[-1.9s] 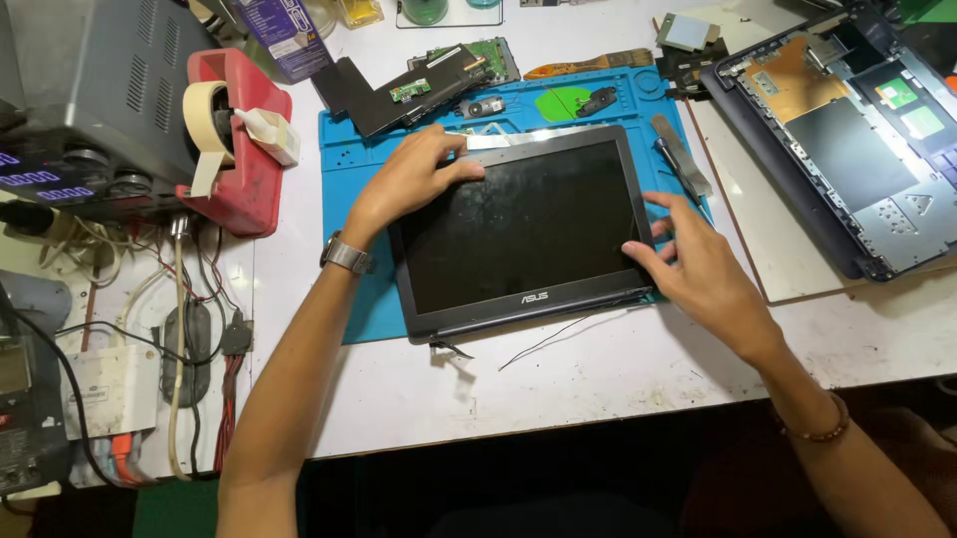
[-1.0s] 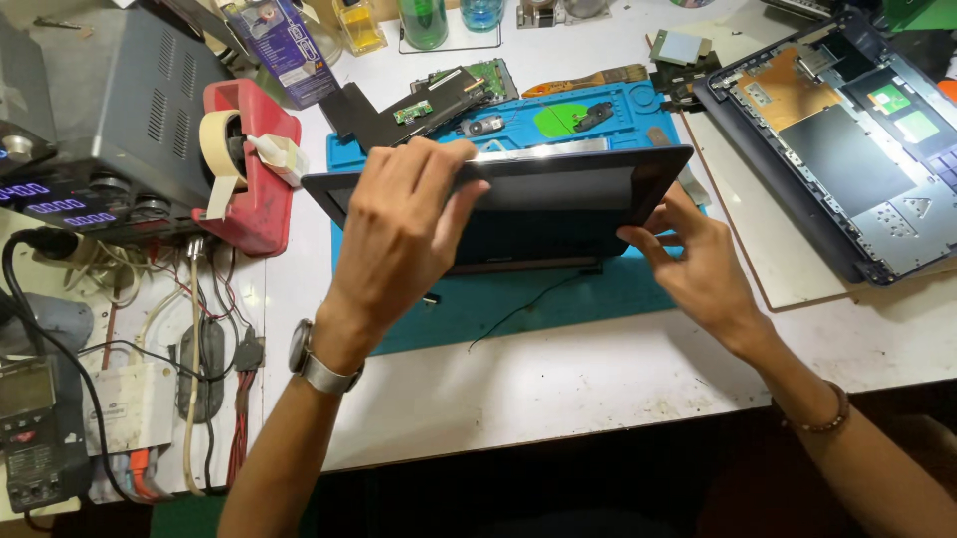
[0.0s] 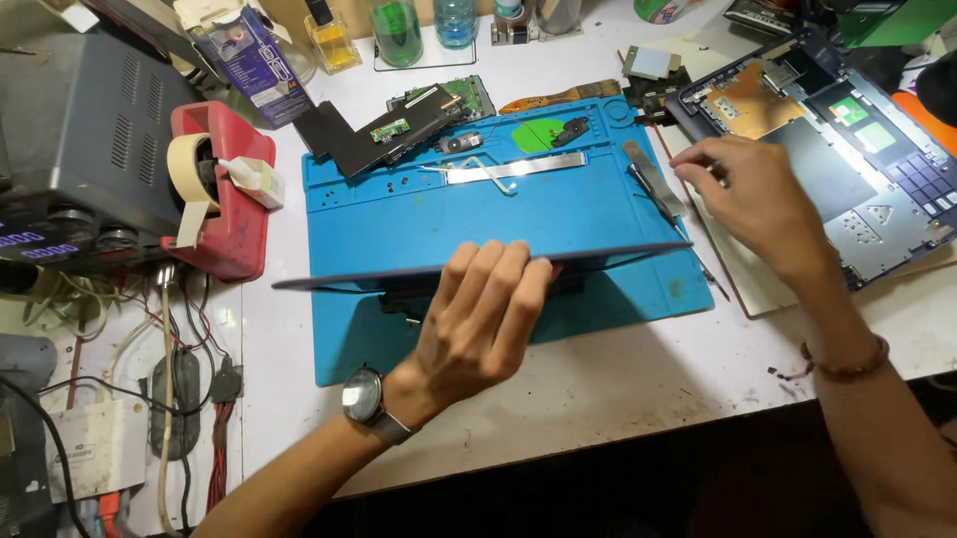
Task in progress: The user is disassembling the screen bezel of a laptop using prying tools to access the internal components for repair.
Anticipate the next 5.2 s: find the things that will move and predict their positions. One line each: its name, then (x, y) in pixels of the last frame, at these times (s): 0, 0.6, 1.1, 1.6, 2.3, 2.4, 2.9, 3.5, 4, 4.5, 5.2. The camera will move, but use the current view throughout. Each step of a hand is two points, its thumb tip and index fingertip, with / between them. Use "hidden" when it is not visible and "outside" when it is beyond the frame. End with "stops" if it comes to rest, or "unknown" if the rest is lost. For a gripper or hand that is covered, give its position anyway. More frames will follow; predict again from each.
ASUS laptop screen assembly: (481, 273) (463, 220) (472, 215) (483, 208) (482, 207) (482, 208) (477, 213) (476, 212) (474, 213) (479, 208) (488, 203)
thin metal pry blade: (653, 178) (660, 185) (703, 239) (758, 95) (752, 133) (751, 131) (699, 151) (713, 105) (727, 85) (743, 53) (764, 55)
left hand: (553, 280)/(546, 266) (529, 172)/(515, 167) (535, 181)/(531, 168) (592, 171)/(583, 156) (584, 163)/(599, 140) (586, 164)/(599, 139) (597, 168)/(596, 155) (594, 166)/(597, 153) (597, 168)/(597, 159) (600, 167)/(620, 155) (636, 145)/(652, 137)
right hand: (679, 169)/(672, 167) (666, 196)/(671, 191) (637, 193)/(634, 171) (718, 160)/(787, 132) (682, 173)/(706, 175) (681, 169)/(695, 173) (668, 173)/(682, 184) (668, 156)/(688, 166) (672, 164)/(688, 159) (667, 153)/(680, 147) (667, 159)/(683, 151)

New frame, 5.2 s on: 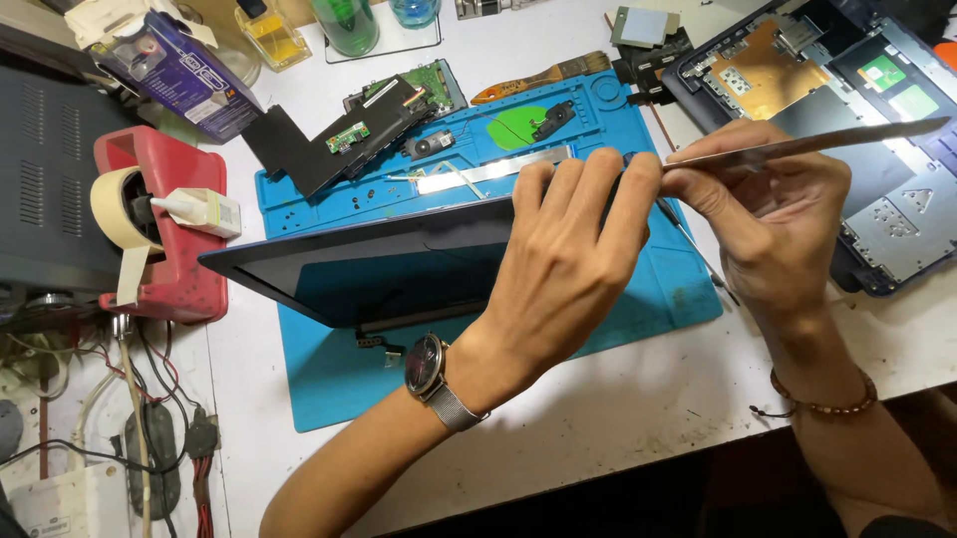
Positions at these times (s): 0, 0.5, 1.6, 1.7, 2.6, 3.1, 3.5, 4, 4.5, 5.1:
ASUS laptop screen assembly: (446, 257) (443, 298) (420, 316) (421, 305) (447, 248) (434, 250) stops
thin metal pry blade: (808, 143) (625, 183) (627, 245) stops
green plastic pry pick: (516, 127) (516, 127) (505, 127) (508, 122) (699, 164) (686, 163) (680, 166) (683, 173) (680, 178) (698, 178)
left hand: (622, 176)/(642, 164) (677, 259)/(679, 234) (651, 290)/(665, 255) (649, 262)/(659, 235) (581, 166)/(622, 163) (599, 158)/(621, 168) (580, 170)/(619, 170) (569, 188)/(617, 174) (565, 192)/(616, 174) (577, 183)/(639, 153)
right hand: (664, 170)/(683, 161) (657, 225)/(640, 189) (510, 147)/(520, 105) (511, 142)/(516, 115) (659, 145)/(659, 140) (656, 144)/(657, 145) (655, 146)/(656, 155) (654, 151)/(657, 163) (655, 158)/(662, 169) (674, 160)/(683, 162)

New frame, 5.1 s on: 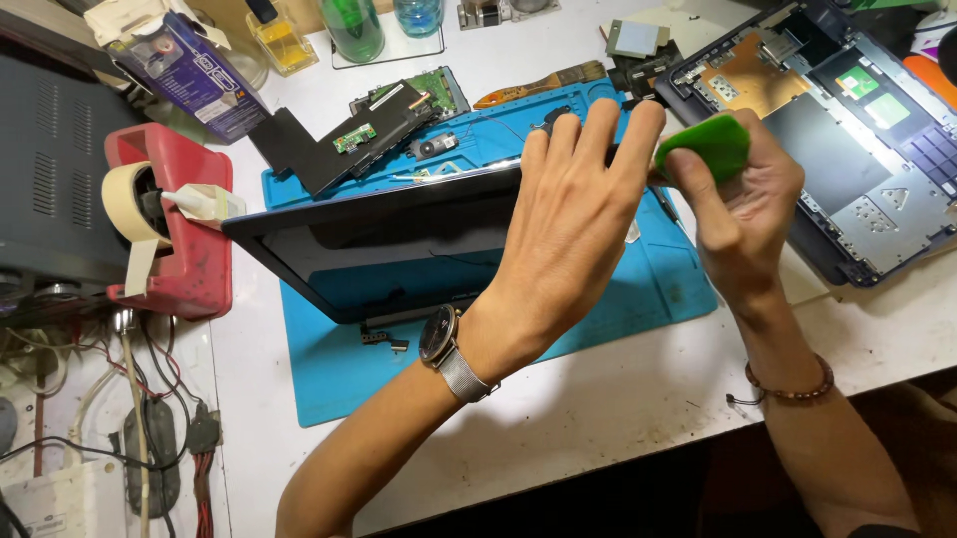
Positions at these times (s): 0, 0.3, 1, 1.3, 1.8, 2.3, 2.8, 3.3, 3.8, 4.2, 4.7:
green plastic pry pick: (703, 151) (687, 147) (671, 177) (672, 181) (664, 193) (667, 188) (658, 202) (660, 206) (652, 213) (646, 225) (665, 220)
left hand: (583, 170)/(643, 139) (591, 164)/(644, 120) (617, 167)/(649, 154) (602, 168)/(652, 156) (592, 175)/(650, 143) (583, 172)/(648, 148) (628, 198)/(651, 146) (615, 188)/(656, 147) (593, 186)/(655, 135) (569, 211)/(654, 135) (634, 192)/(663, 143)
right hand: (673, 149)/(681, 153) (659, 146)/(659, 149) (642, 176)/(652, 188) (638, 183)/(649, 191) (637, 193)/(659, 218) (629, 198)/(640, 201) (628, 215)/(629, 219) (626, 217)/(625, 216) (620, 225)/(618, 218) (613, 244)/(608, 234) (635, 241)/(632, 235)

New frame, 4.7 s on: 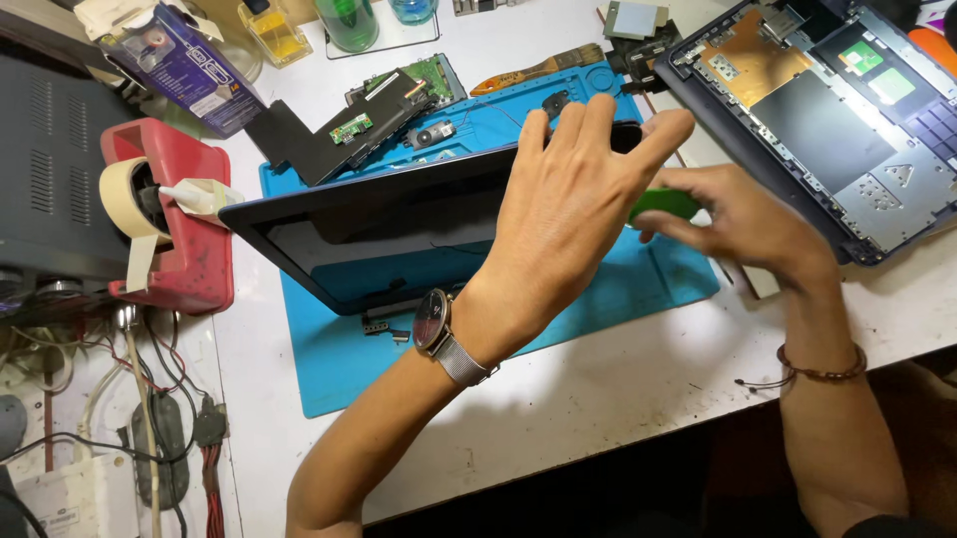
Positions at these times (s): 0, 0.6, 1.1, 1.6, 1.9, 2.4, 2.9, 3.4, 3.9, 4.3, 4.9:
ASUS laptop screen assembly: (440, 224) (442, 150) (481, 182) (466, 216) (464, 209) (435, 203) (439, 202) (434, 203) stops
green plastic pry pick: (664, 205) (675, 153) (627, 221) (618, 232) (613, 239) (741, 98) outside outside outside outside outside
left hand: (631, 177)/(660, 126) (369, 9)/outside (268, 111)/(228, 105) (436, 159)/(472, 99) (450, 143)/(455, 101) (466, 116)/(509, 76) (498, 127)/(518, 76) (511, 111)/(518, 78) (505, 101)/(518, 74) (497, 103)/(523, 84) (494, 108)/(520, 83)
right hand: (634, 227)/(631, 221) (656, 186)/(637, 175) (565, 234)/(581, 225) (557, 256)/(556, 232) (555, 253)/(556, 220) (707, 106)/(733, 24) (603, 48)/outside (610, 46)/outside (627, 18)/outside (655, 23)/outside (646, 28)/outside

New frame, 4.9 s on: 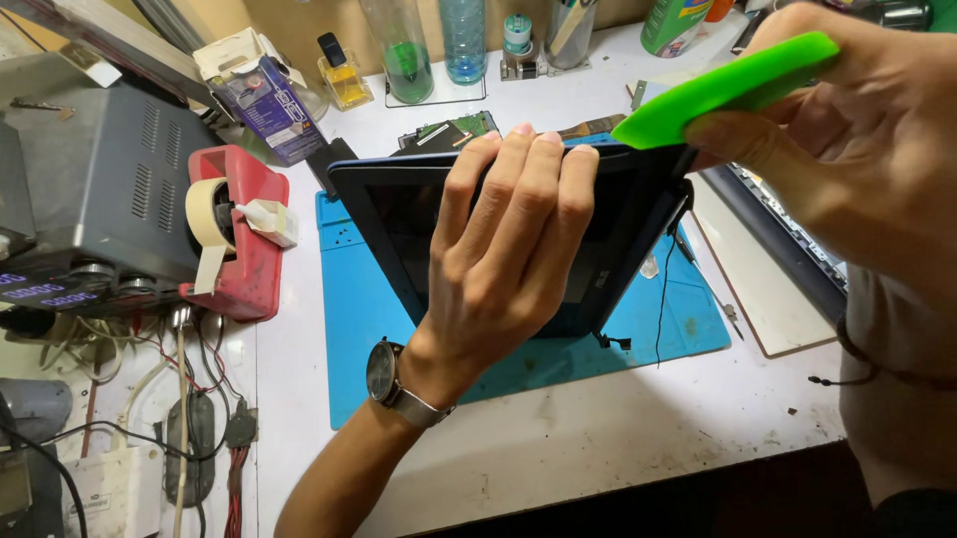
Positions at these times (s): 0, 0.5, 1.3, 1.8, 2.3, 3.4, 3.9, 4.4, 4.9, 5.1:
ASUS laptop screen assembly: (508, 239) (513, 224) (505, 210) (528, 250) (493, 278) (501, 290) (496, 292) (497, 295) (491, 295) (489, 290)
green plastic pry pick: (724, 91) (817, 62) (634, 243) (606, 333) (744, 266) (705, 213) (677, 213) (625, 221) (589, 218) (587, 215)
left hand: (570, 175)/(589, 158) (557, 156)/(586, 136) (437, 154)/(348, 83) (447, 211)/(446, 185) (452, 227)/(528, 220) (538, 259)/(548, 238) (540, 253)/(553, 236) (544, 255)/(553, 241) (539, 273)/(514, 235) (458, 264)/(421, 239)
right hand: (683, 124)/(711, 105) (822, 75)/(812, 34) (604, 283)/(602, 263) (592, 355)/(584, 332) (728, 285)/(801, 211) (683, 228)/(689, 207) (654, 234)/(667, 215) (606, 237)/(618, 225) (569, 235)/(583, 222) (566, 235)/(578, 219)

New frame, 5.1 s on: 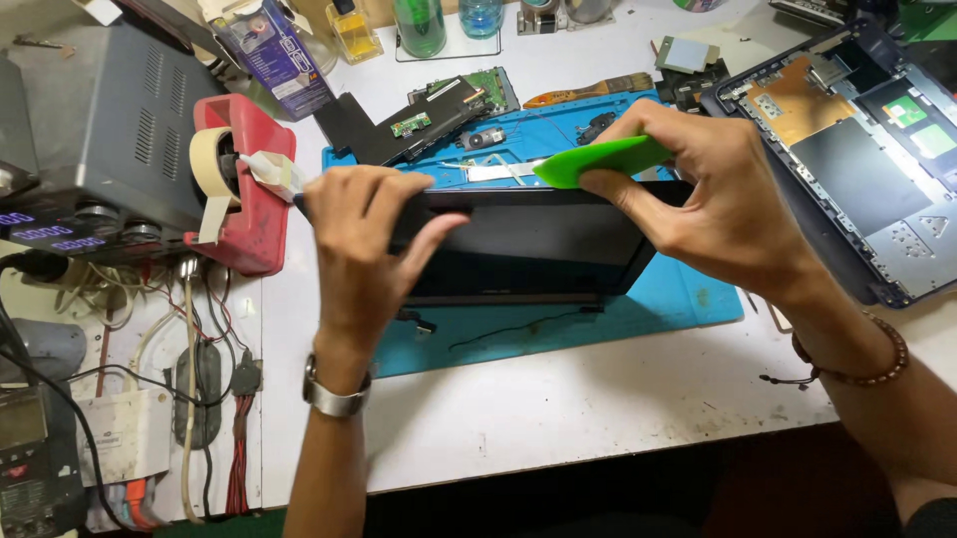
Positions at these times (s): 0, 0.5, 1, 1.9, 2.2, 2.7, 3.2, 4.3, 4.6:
ASUS laptop screen assembly: (496, 242) (479, 251) (473, 246) (504, 254) (499, 255) (513, 255) (531, 231) (517, 355) (533, 372)
green plastic pry pick: (603, 161) (526, 166) (449, 163) (449, 169) (404, 174) (363, 180) (443, 138) (626, 186) (587, 200)
left hand: (466, 214)/(427, 186) (442, 208)/(405, 195) (405, 199)/(370, 176) (416, 218)/(397, 204) (403, 216)/(377, 210) (404, 211)/(395, 187) (416, 239)/(413, 224) (528, 234)/(520, 229) (531, 251)/(532, 248)
right hand: (578, 184)/(592, 166) (509, 181)/(523, 169) (435, 179)/(441, 165) (436, 184)/(445, 171) (391, 190)/(397, 173) (355, 189)/(364, 180) (439, 155)/(442, 142) (599, 208)/(600, 189) (568, 216)/(565, 205)

